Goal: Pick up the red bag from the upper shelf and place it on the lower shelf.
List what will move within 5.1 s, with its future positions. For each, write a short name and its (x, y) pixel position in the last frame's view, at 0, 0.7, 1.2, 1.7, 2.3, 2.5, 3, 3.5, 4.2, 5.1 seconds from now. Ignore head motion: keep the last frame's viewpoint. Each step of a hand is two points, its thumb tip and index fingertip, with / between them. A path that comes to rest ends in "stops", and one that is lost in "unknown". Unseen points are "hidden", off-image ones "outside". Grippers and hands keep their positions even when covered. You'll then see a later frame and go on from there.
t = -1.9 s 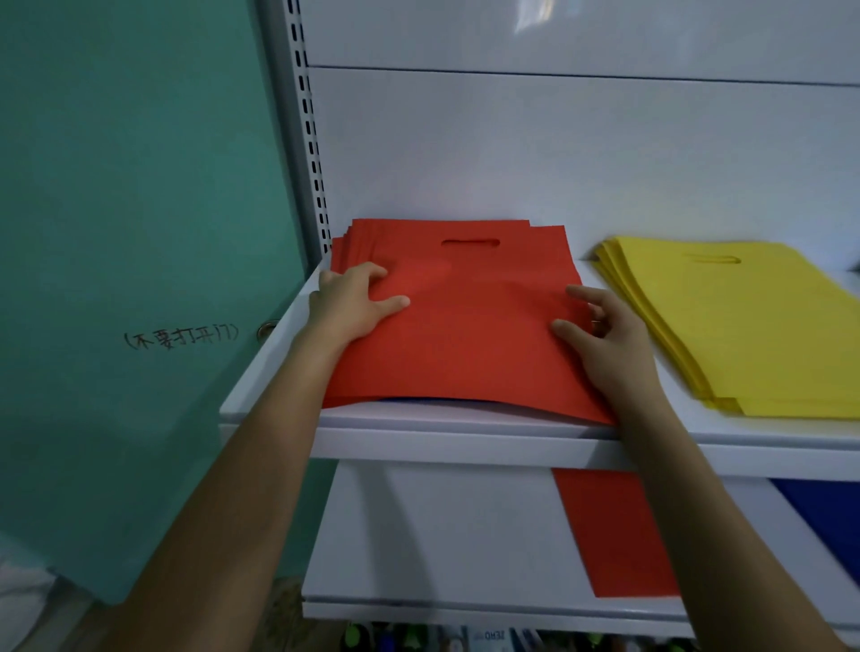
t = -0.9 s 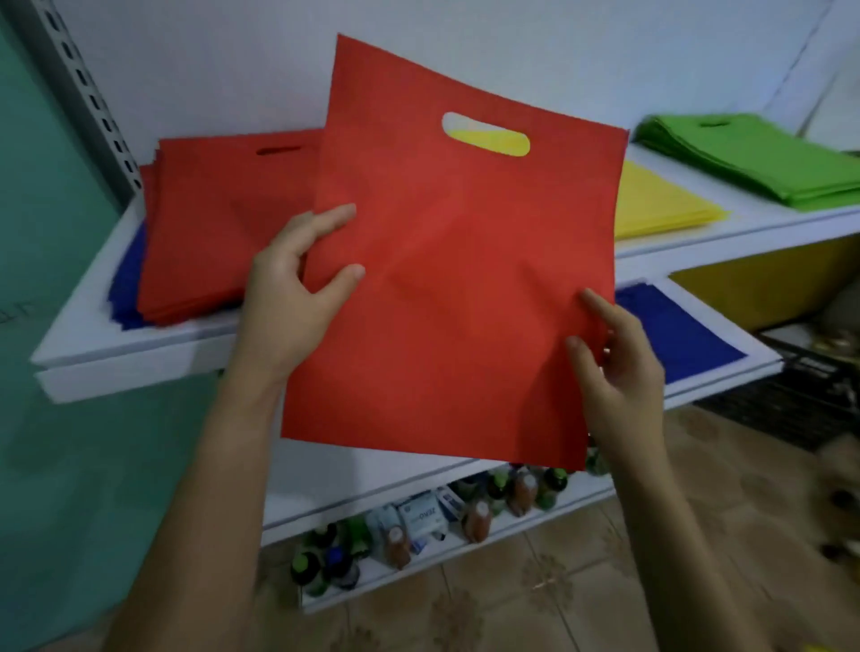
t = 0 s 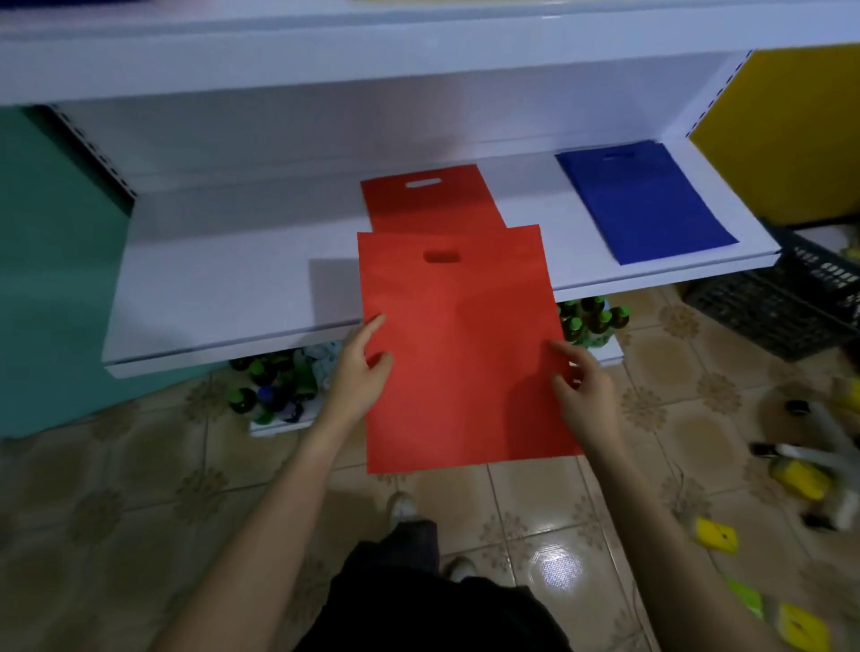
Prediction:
red bag with cut-out handle: (464, 343) (443, 235) (438, 231) (413, 238) stops
red bag with cut-out handle: outside outside outside outside outside outside outside outside outside (234, 442)
left hand: (388, 351)/(385, 312) (386, 241)/(378, 212) (381, 230)/(368, 213) (263, 261)/(245, 240) outside outside outside outside outside (168, 341)/(195, 301)
right hand: (555, 371)/(547, 339) (513, 244)/(503, 222) (491, 244)/(491, 233) (344, 264)/(337, 244) outside outside outside outside outside (321, 583)/(338, 550)

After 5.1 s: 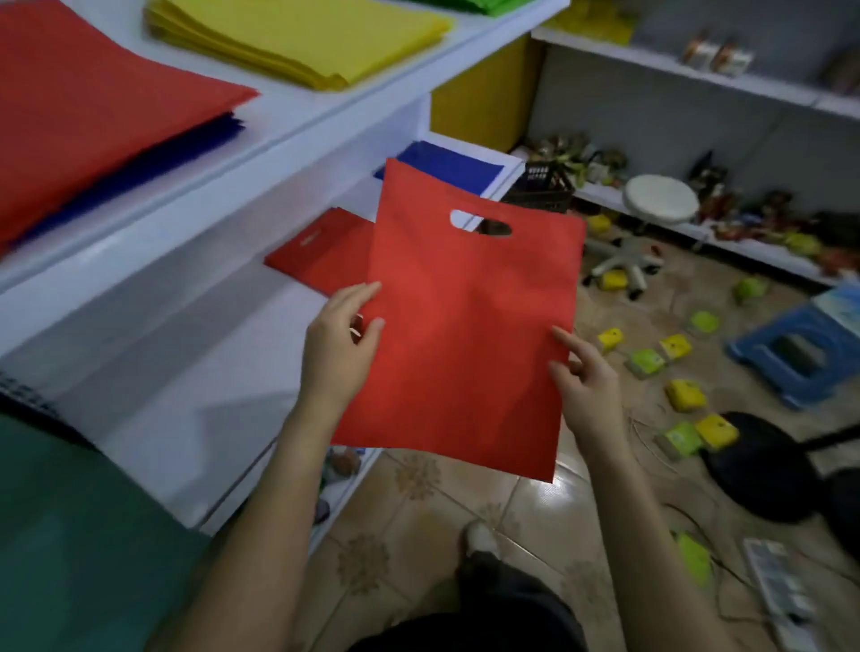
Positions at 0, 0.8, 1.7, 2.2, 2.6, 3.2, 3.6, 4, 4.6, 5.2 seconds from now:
red bag with cut-out handle: (464, 329) (557, 352) (407, 260) (367, 251) (365, 248) (371, 266) stops
red bag with cut-out handle: (74, 108) (74, 108) (74, 108) (74, 108) (74, 108) (74, 108) (74, 108) (74, 108) (29, 128) (48, 115)
left hand: (375, 322)/(379, 284) (510, 358)/(499, 335) (371, 293)/(355, 277) (335, 280)/(318, 268) (346, 280)/(330, 277) (383, 401)/(351, 417) (200, 445)/(105, 481) outside outside outside
right hand: (551, 359)/(551, 322) (623, 362)/(609, 342) (460, 241)/(443, 233) (410, 225)/(392, 222) (408, 230)/(392, 226) (420, 330)/(386, 328) (369, 324)/(298, 311) (89, 43)/(37, 19) (102, 78)/(123, 60) (139, 48)/(142, 12)

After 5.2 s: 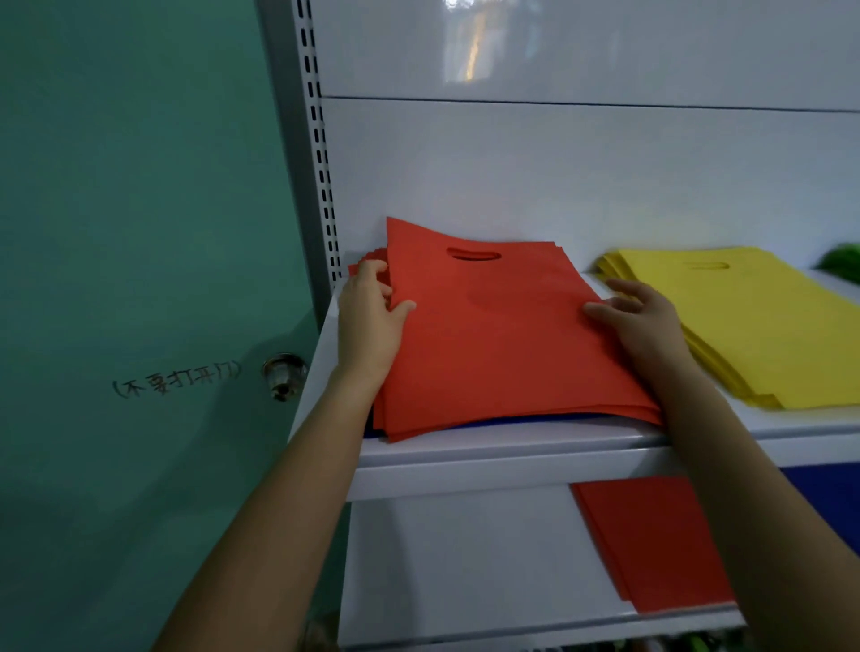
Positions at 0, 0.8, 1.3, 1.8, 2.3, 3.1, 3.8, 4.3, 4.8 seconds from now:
red bag with cut-out handle: (497, 329) (591, 394) outside outside (715, 592) (660, 514) (667, 531) stops
left hand: (412, 296)/(387, 261) (491, 320)/(504, 287) outside/(746, 616) outside/(703, 644) (623, 569)/(625, 535) (601, 524)/(583, 495) outside/(556, 649) outside (358, 358)/(342, 335)
right hand: (584, 306)/(603, 281) (760, 466)/(747, 415) outside outside (839, 651)/(806, 603) (753, 536)/(723, 512) outside/(651, 631) outside (576, 319)/(556, 295)

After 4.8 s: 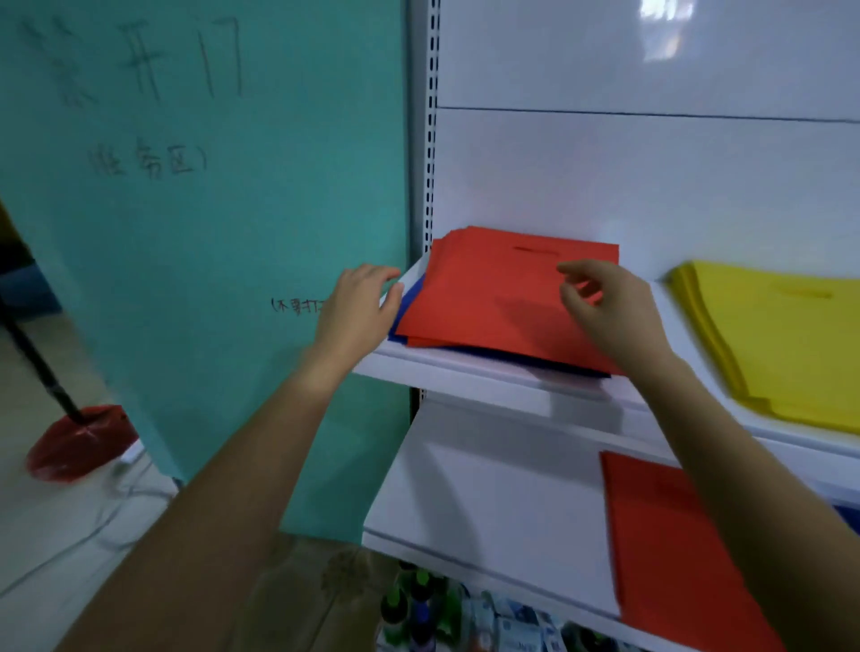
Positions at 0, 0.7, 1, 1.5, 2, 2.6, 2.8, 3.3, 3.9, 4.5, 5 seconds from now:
red bag with cut-out handle: (517, 296) (533, 307) (532, 309) (549, 316) (718, 500) outside outside (741, 646) (691, 551) (694, 560) (694, 560)
left hand: (395, 282)/(393, 269) (463, 267)/(458, 245) (453, 253)/(459, 242) (465, 232)/(480, 209) (624, 384)/(659, 352) outside outside (644, 581)/(647, 558) (617, 526)/(611, 501) (578, 634)/(557, 602) outside/(332, 642)
right hand: (564, 287)/(556, 267) (577, 307)/(600, 294) (577, 307)/(598, 280) (614, 320)/(621, 285) (857, 632)/outside outside outside outside (780, 600)/(769, 569) outside/(683, 642) outside

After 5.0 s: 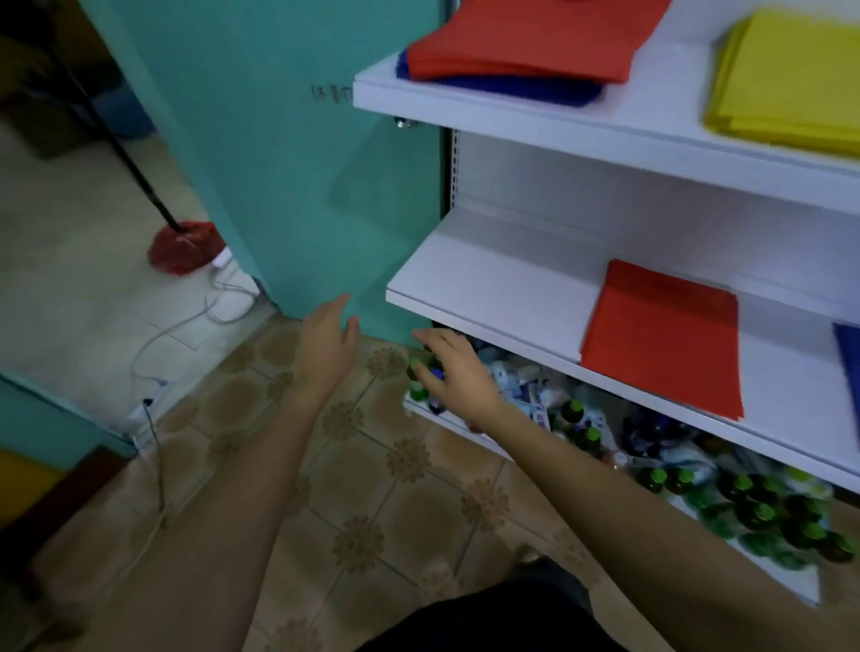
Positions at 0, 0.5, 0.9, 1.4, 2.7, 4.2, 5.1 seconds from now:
red bag with cut-out handle: (537, 30) (537, 30) (537, 30) (555, 77) (612, 79) (674, 393) (674, 326)
left hand: (349, 316)/(342, 296) (374, 26)/(371, 7) outside (496, 18)/outside outside (604, 346)/(625, 340) (605, 306)/(607, 294)
right hand: (416, 363)/(417, 330) (466, 56)/(468, 22) outside (613, 42)/(638, 34) (685, 118)/(749, 58) (733, 473)/(751, 446) (730, 363)/(721, 352)

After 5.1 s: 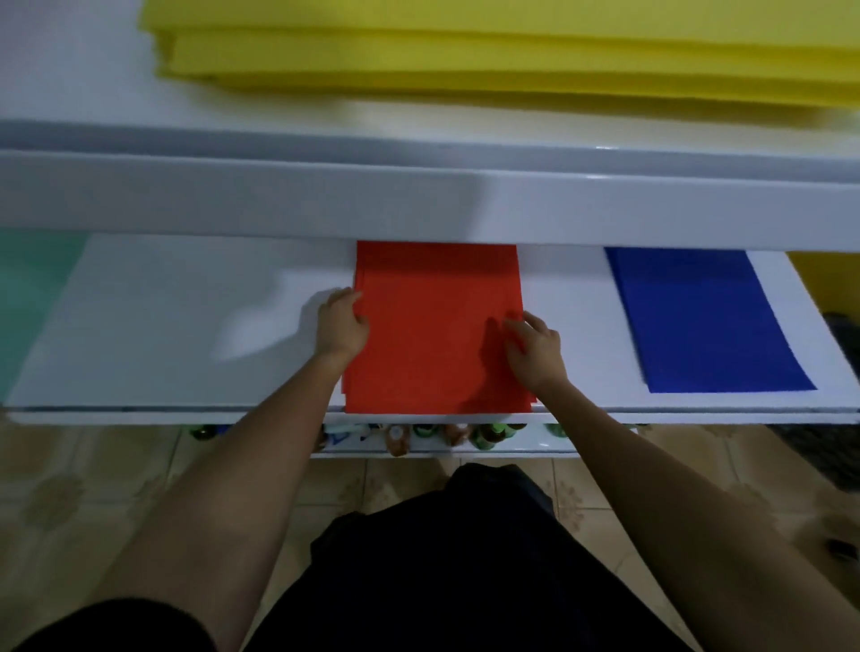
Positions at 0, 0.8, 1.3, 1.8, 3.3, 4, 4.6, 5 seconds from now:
red bag with cut-out handle: (438, 320) (362, 338) stops
red bag with cut-out handle: outside outside outside outside (252, 35) (380, 242) (460, 503) (444, 498)
left hand: (356, 314)/(357, 290) outside unknown
right hand: (511, 340)/(502, 321) (52, 614)/(39, 571) unknown

